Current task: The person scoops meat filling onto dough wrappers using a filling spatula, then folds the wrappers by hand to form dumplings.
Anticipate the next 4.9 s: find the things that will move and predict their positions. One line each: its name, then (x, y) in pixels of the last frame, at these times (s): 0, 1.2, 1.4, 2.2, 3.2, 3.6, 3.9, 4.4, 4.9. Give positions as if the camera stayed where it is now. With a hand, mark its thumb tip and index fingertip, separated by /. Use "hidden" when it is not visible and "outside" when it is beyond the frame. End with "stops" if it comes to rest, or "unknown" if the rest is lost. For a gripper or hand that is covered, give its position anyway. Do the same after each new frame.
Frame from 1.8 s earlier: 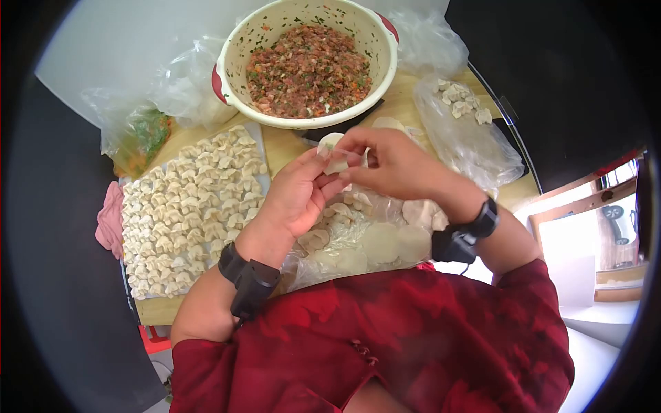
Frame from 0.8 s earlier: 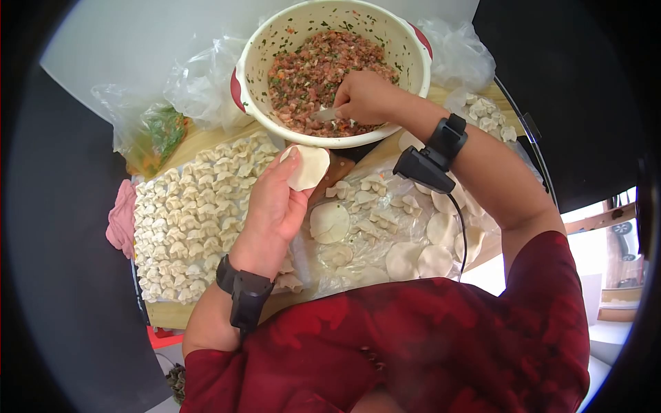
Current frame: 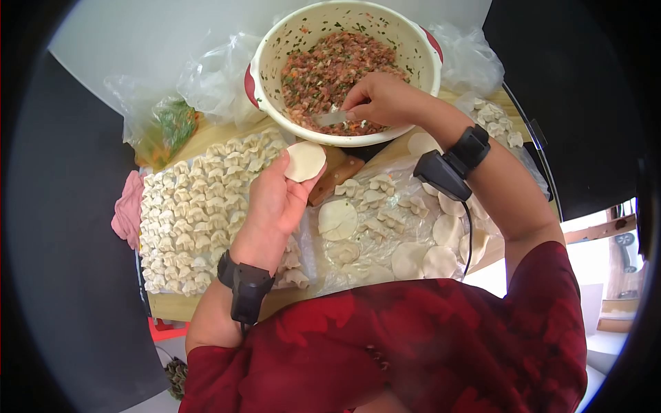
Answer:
metal filling spatula: (334, 118) (324, 129) (336, 117) (324, 156) (359, 101) (345, 114) (341, 123) (360, 112) (341, 122)
round dough wrapper: (304, 161) (309, 160) (309, 160) (305, 163) (328, 127) (329, 122) (326, 124) (317, 164) (305, 167)
left hand: (282, 152)/(300, 144) (284, 151)/(304, 141) (285, 150)/(305, 142) (280, 150)/(304, 141) (300, 108)/(324, 104) (303, 106)/(324, 100) (298, 112)/(319, 101) (292, 147)/(318, 139) (281, 156)/(304, 149)
right hand: (350, 117)/(347, 113) (378, 136)/(349, 125) (364, 115)/(351, 111) (377, 169)/(347, 153) (399, 115)/(385, 103) (393, 127)/(375, 114) (393, 138)/(374, 123) (391, 107)/(382, 103) (367, 116)/(360, 113)

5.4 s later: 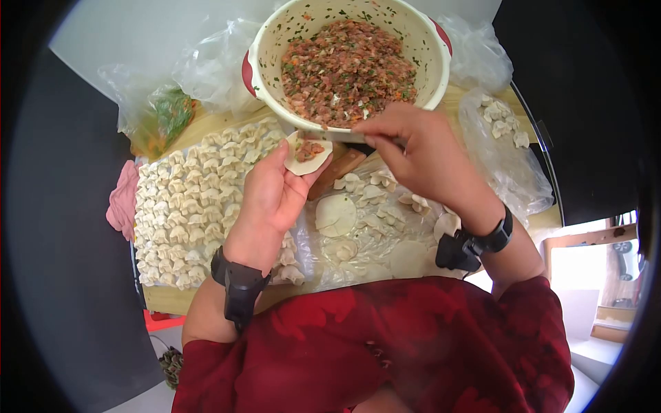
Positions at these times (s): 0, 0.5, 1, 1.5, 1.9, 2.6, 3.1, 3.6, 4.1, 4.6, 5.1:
metal filling spatula: (336, 130) (346, 127) (333, 156) (356, 122) (347, 118) (322, 163) (346, 176) (358, 133) (380, 134) (351, 156) (446, 138)
round dough wrapper: (307, 152) (309, 155) (317, 160) (311, 167) (311, 160) (308, 164) (334, 190) (347, 185) (349, 179) (360, 182) (434, 167)
left hand: (282, 142)/(303, 131) (284, 147)/(304, 138) (291, 149)/(313, 139) (286, 154)/(313, 148) (285, 148)/(308, 142) (284, 152)/(308, 141) (308, 166)/(343, 158) (347, 181)/(365, 172) (341, 187)/(345, 167) (355, 185)/(352, 180) (357, 184)/(359, 162)
right hand: (379, 139)/(368, 135) (388, 144)/(377, 128) (390, 170)/(364, 154) (406, 126)/(389, 112) (373, 112)/(364, 110) (384, 178)/(360, 167) (361, 206)/(356, 180) (357, 178)/(363, 172) (368, 190)/(376, 182) (377, 191)/(379, 183) (441, 171)/(443, 162)

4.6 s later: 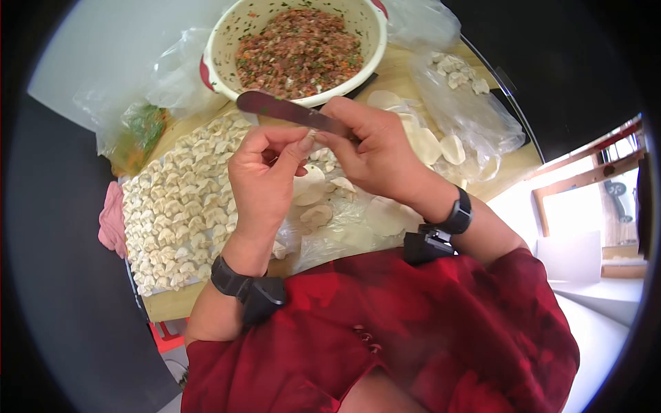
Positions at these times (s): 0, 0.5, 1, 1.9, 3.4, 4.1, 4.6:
metal filling spatula: (294, 113) (389, 87) (371, 112) (427, 49) (327, 63) (317, 83) (314, 83)
round dough wrapper: (313, 138) (385, 117) (369, 131) stops
round dough wrapper: (384, 101) (384, 101) (384, 101) (414, 92) (293, 158) (290, 131) (288, 131)
left hand: (306, 140)/(304, 137) (311, 142)/(311, 124) (326, 163)/(330, 153) (351, 155)/(353, 140) (287, 137)/(285, 135) (269, 119)/(281, 114) (263, 121)/(278, 113)
right hand: (325, 138)/(325, 130) (392, 117)/(392, 109) (383, 134)/(383, 132) (413, 78)/(418, 76) (351, 56)/(351, 54) (332, 74)/(333, 72) (333, 76)/(332, 74)

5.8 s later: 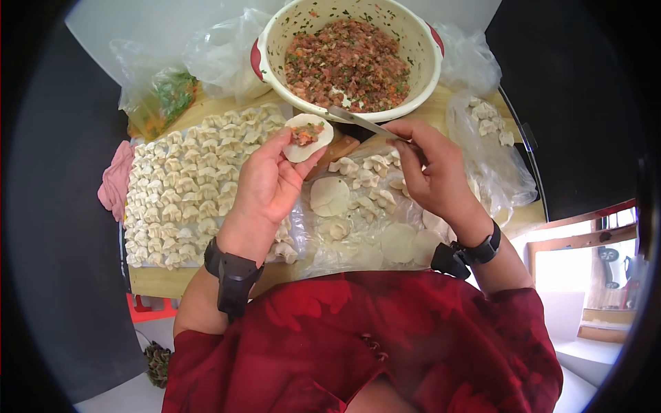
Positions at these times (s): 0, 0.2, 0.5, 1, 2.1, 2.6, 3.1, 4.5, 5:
metal filling spatula: (367, 124) (345, 161) (349, 115) (363, 117) (445, 121) (447, 162) (408, 191) (394, 118) (407, 111)
round dough wrapper: (307, 137) (328, 149) (335, 154) (341, 148) (374, 171) (320, 171) (317, 169) hidden (339, 184)
creased round dough wrapper: (329, 196) (329, 196) (329, 196) (329, 196) (329, 196) (329, 196) (329, 196) (358, 163) (348, 149)
left hand: (284, 131)/(301, 123) (312, 138)/(331, 128) (320, 139)/(343, 132) (331, 137)/(345, 130) (368, 164)/(366, 160) (312, 169)/(311, 165) (306, 166)/(306, 163) (353, 157)/(351, 150) (330, 137)/(337, 130)
right hand: (397, 148)/(390, 128) (359, 172)/(360, 154) (350, 151)/(356, 147) (356, 150)/(360, 141) (429, 149)/(417, 150) (444, 177)/(437, 183) (406, 193)/(410, 195) (385, 147)/(371, 152) (381, 147)/(376, 148)

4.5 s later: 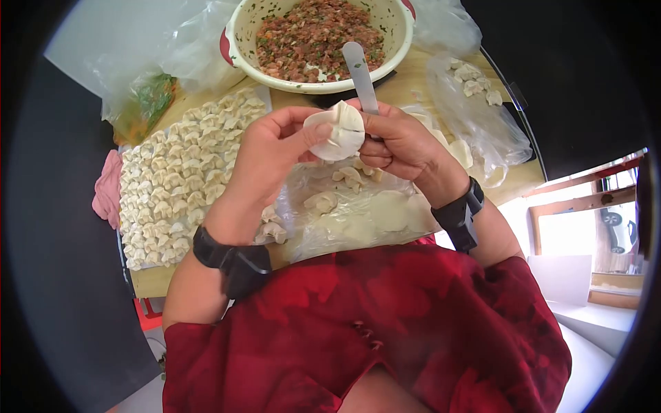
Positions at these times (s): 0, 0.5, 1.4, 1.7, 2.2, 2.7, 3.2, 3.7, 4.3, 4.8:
metal filling spatula: (362, 78) (373, 69) (335, 57) (346, 54) (336, 65) (330, 72) (326, 69) (308, 82) (310, 89) (308, 79)
creased round dough wrapper: (335, 131) (322, 117) (301, 122) (290, 126) (297, 118) (295, 117) (291, 121) (286, 109) (280, 111) (297, 116)
left hand: (324, 123)/(324, 118) (297, 106)/(306, 99) (280, 107)/(304, 104) (269, 112)/(286, 107) (277, 107)/(293, 102) (271, 104)/(291, 102) (264, 110)/(285, 108) (258, 99)/(279, 94) (248, 105)/(273, 96) (259, 94)/(306, 93)
right hand: (356, 108)/(342, 117) (350, 108)/(348, 111) (369, 78)/(357, 72) (375, 46)/(372, 45) (357, 57)/(351, 58) (341, 66)/(339, 65) (340, 64)/(337, 62) (346, 80)/(333, 74) (364, 101)/(342, 84) (321, 113)/(320, 103)

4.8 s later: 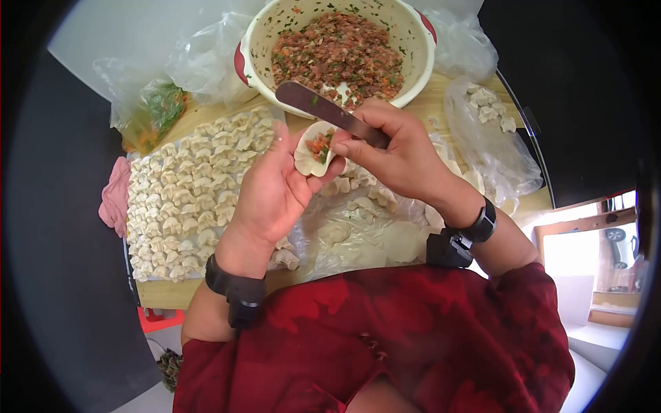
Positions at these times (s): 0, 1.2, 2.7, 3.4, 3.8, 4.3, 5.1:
metal filling spatula: (330, 113) (349, 117) (400, 164) (500, 109) (500, 111) (502, 111) (491, 128)
creased round dough wrapper: (316, 149) (341, 152) (393, 148) (499, 125) (499, 126) (497, 126) hidden
left hand: (278, 125)/(326, 124) (331, 148)/(334, 140) (360, 159)/(364, 125) (347, 182)/(349, 172) (347, 187)/(350, 178) (343, 193)/(347, 185) (333, 190)/(336, 181)
right hand: (342, 150)/(341, 139) (353, 150)/(355, 146) (398, 160)/(403, 140) (497, 126)/(496, 118) (502, 128)/(499, 120) (502, 131)/(503, 123) (493, 134)/(494, 135)

